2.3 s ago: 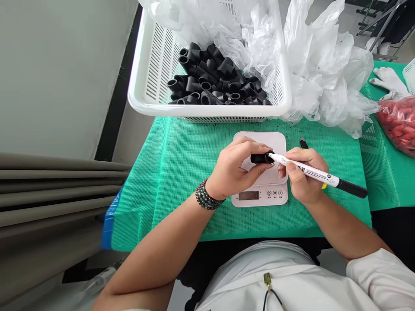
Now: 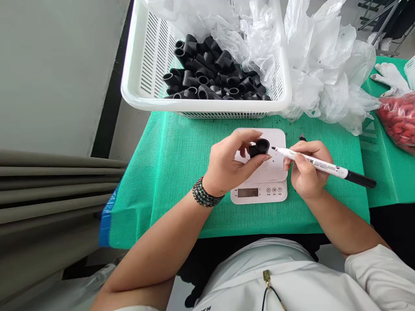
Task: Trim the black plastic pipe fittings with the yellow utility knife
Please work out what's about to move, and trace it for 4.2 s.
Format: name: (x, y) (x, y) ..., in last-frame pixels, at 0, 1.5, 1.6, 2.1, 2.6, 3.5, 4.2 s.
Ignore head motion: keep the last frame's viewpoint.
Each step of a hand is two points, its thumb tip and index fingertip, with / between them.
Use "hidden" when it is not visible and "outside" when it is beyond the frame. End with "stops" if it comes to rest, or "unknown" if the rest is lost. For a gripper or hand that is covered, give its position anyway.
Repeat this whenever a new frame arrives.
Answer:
black plastic pipe fitting: (259, 148) (260, 150) (260, 150) (263, 153) (264, 156) (260, 149) (257, 143)
white marker with black cap: (324, 167) (318, 169) (318, 168) (326, 167) (325, 171) (332, 169) (323, 168)
left hand: (269, 157)/(261, 137) (269, 156)/(268, 144) (268, 155)/(268, 144) (268, 156)/(272, 147) (269, 159)/(274, 148) (268, 154)/(266, 140) (265, 157)/(257, 135)
right hand: (295, 156)/(292, 155) (285, 160)/(284, 158) (284, 160)/(283, 158) (290, 156)/(288, 158) (288, 159)/(287, 160) (298, 156)/(296, 158) (289, 159)/(287, 158)

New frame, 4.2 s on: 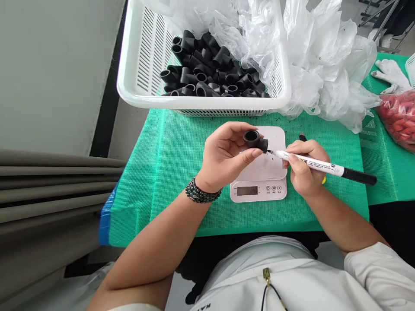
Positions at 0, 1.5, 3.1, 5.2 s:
white marker with black cap: (322, 166) (321, 163) (333, 161) (294, 165)
right hand: (288, 157)/(286, 156) (291, 156)/(289, 155) (311, 147)/(306, 136) outside

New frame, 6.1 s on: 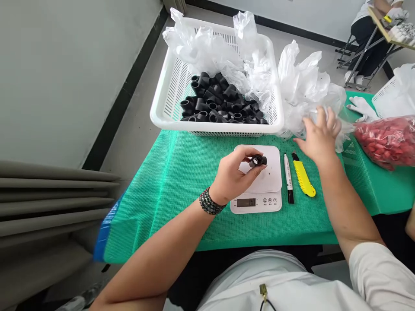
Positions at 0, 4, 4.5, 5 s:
thin translucent plastic bag: hidden (340, 114) (285, 169) (246, 171)
left hand: (264, 165)/(261, 156) (313, 152)/(323, 90) (289, 157)/(280, 149) (294, 142)/(260, 122)
right hand: (301, 137)/(302, 124) (406, 98)/(386, 122) (314, 188)/(321, 145) (287, 156)/(272, 136)

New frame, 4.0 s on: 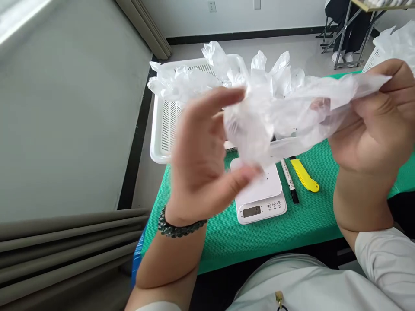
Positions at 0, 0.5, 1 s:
thin translucent plastic bag: (285, 117) (253, 184) (211, 197)
left hand: (263, 166)/(249, 102) (265, 165)/(254, 159) (253, 155)/(214, 145)
right hand: (350, 78)/(350, 105) (278, 201)/(272, 155) (254, 169)/(244, 148)

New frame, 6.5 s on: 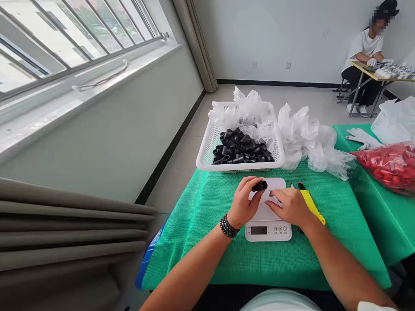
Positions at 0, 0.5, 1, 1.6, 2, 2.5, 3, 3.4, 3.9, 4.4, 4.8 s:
black plastic pipe fitting: (259, 186) (265, 190) (268, 192) (270, 193) (268, 192) (268, 192) (268, 191) (267, 191) (260, 195) (260, 190) (258, 188)
left hand: (260, 189)/(264, 177) (265, 192)/(269, 184) (269, 195)/(271, 186) (273, 198)/(274, 187) (271, 197)/(272, 185) (269, 196)/(271, 186) (271, 195)/(270, 185) (272, 195)/(270, 189) (266, 198)/(266, 193) (264, 192)/(264, 187) (263, 191)/(262, 185)
right hand: (266, 200)/(272, 201) (269, 196)/(269, 189) (270, 195)/(267, 193) (270, 195)/(268, 196) (271, 195)/(266, 194) (272, 194)/(270, 195) (275, 189)/(275, 191) (275, 190)/(274, 192) (281, 188)/(279, 189) stops

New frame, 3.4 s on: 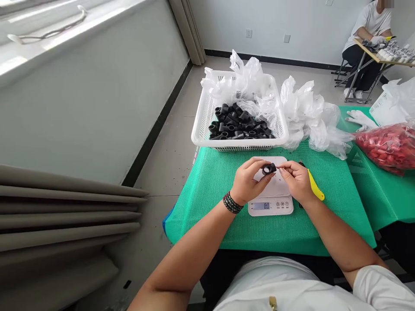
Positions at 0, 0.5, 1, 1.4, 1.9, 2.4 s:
black plastic pipe fitting: (268, 168) (262, 172) (261, 167) (259, 165) (258, 165) (255, 164)
left hand: (273, 172)/(272, 166) (268, 174)/(267, 170) (265, 168)/(265, 164) (265, 167)/(263, 163) (262, 167)/(261, 162) (259, 166)/(257, 161)
right hand: (276, 167)/(275, 170) (282, 166)/(280, 167) (280, 167)/(278, 168) (281, 166)/(279, 166) (278, 167)/(276, 168) (284, 184)/(280, 183)

